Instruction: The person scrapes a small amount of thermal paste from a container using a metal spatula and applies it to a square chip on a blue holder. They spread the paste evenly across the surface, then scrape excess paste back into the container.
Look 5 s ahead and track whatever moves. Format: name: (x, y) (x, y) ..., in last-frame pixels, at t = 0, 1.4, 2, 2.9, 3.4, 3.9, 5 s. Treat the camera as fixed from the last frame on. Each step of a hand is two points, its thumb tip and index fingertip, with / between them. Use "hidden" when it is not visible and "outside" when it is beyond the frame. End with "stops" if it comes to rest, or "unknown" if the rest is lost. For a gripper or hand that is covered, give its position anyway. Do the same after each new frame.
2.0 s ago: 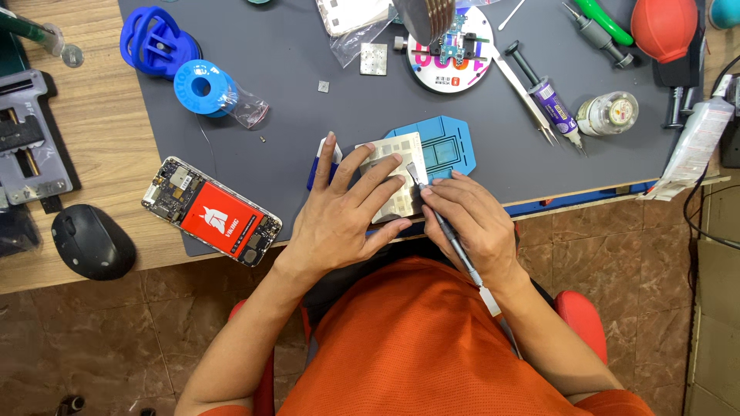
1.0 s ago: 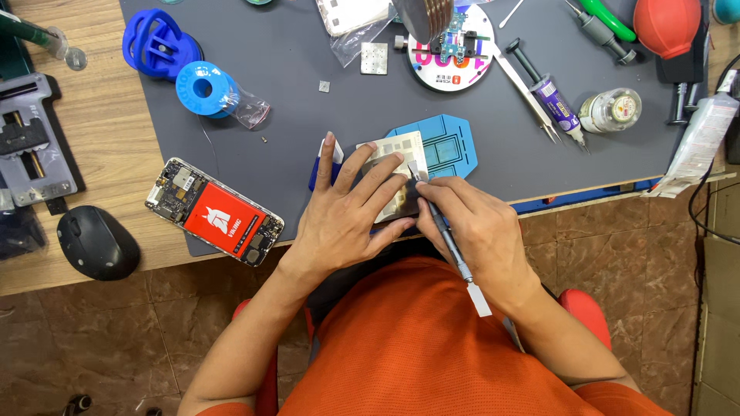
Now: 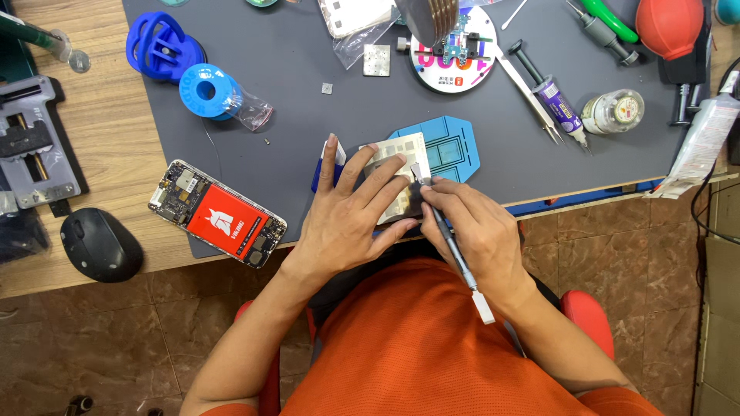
double-ended metal spatula: (452, 245) (443, 248) (453, 241) (462, 246) (455, 248) (461, 249) (509, 205)
left hand: (418, 220)/(406, 176) (404, 211)/(406, 178) (403, 211)/(406, 178) (403, 207)/(407, 176) stops
right hand: (428, 202)/(426, 192) (423, 203)/(422, 199) (427, 201)/(429, 188) (422, 206)/(430, 208) (422, 202)/(425, 200) (420, 203)/(423, 200) (446, 180)/(451, 162)

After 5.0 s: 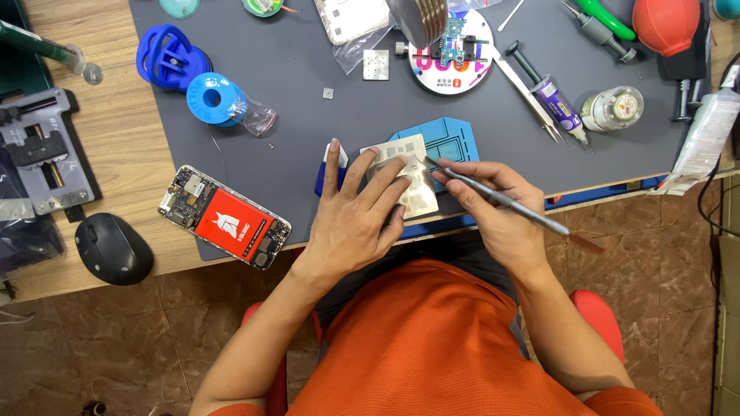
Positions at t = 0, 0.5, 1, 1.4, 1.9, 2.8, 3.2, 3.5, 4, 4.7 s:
double-ended metal spatula: (509, 203) (504, 188) (505, 203) (492, 206) (480, 220) (476, 235) (471, 238) (469, 231) (456, 240) (462, 250)
right hand: (446, 180)/(450, 162) (434, 176)/(444, 167) (445, 177)/(451, 176) (435, 175)/(439, 174) (429, 179)/(440, 185) (432, 188)/(440, 194) (427, 190)/(437, 198) (426, 185)/(435, 192) (426, 201)/(422, 201) (431, 208)/(423, 209)

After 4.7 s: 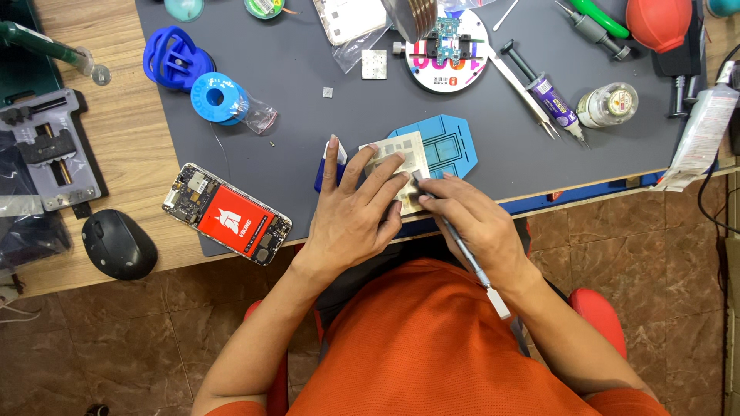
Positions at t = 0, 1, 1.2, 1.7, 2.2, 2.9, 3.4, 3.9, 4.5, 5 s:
double-ended metal spatula: (459, 243) (440, 239) (439, 239) (495, 227) (482, 221) (492, 178) (486, 183) (492, 194) (497, 183) (501, 183)
right hand: (428, 203)/(420, 203) (416, 194)/(411, 193) (414, 196)/(409, 192) (431, 192)/(432, 187) (456, 188)/(455, 165) (445, 167)/(439, 159) (446, 174)/(423, 165) (443, 180)/(426, 174) (438, 172)/(420, 167) (441, 173)/(424, 168)

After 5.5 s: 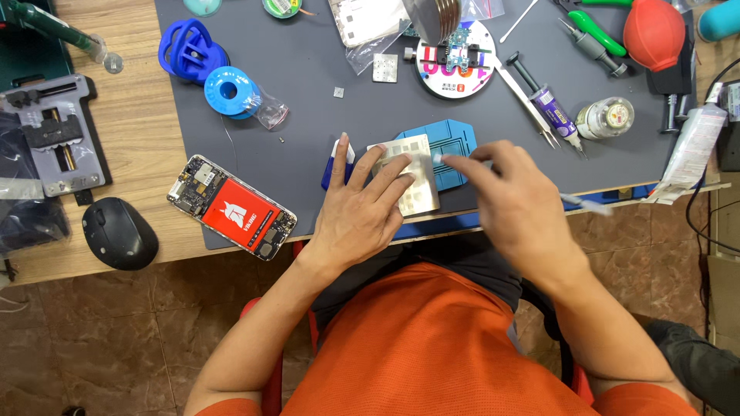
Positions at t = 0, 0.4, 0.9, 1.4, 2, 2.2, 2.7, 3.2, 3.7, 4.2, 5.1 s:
double-ended metal spatula: (520, 185) (563, 211) (499, 220) (447, 238) (453, 235) (451, 235) (450, 239) (453, 233) (455, 236) (448, 236) (457, 237)
right hand: (482, 173)/(451, 164) (543, 178)/(524, 158) (455, 189)/(453, 170) (426, 198)/(425, 186) (429, 196)/(428, 184) (427, 195)/(424, 183) (428, 196)/(424, 187) (426, 193)/(422, 182) (430, 195)/(425, 185) (426, 193)/(422, 184) (434, 193)/(429, 184)

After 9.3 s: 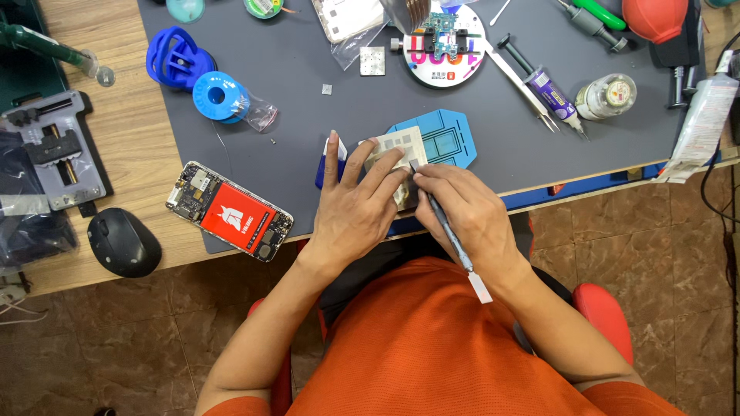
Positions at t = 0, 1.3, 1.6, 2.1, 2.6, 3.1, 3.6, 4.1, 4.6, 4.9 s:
left hand: (386, 189)/(403, 170) (387, 189)/(404, 171) (387, 189)/(403, 172) (389, 188)/(402, 171) (392, 185)/(403, 170) (395, 176)/(402, 169) (401, 165)/(398, 150) (401, 166)/(406, 147) (405, 170)/(409, 145) (404, 172)/(408, 145)

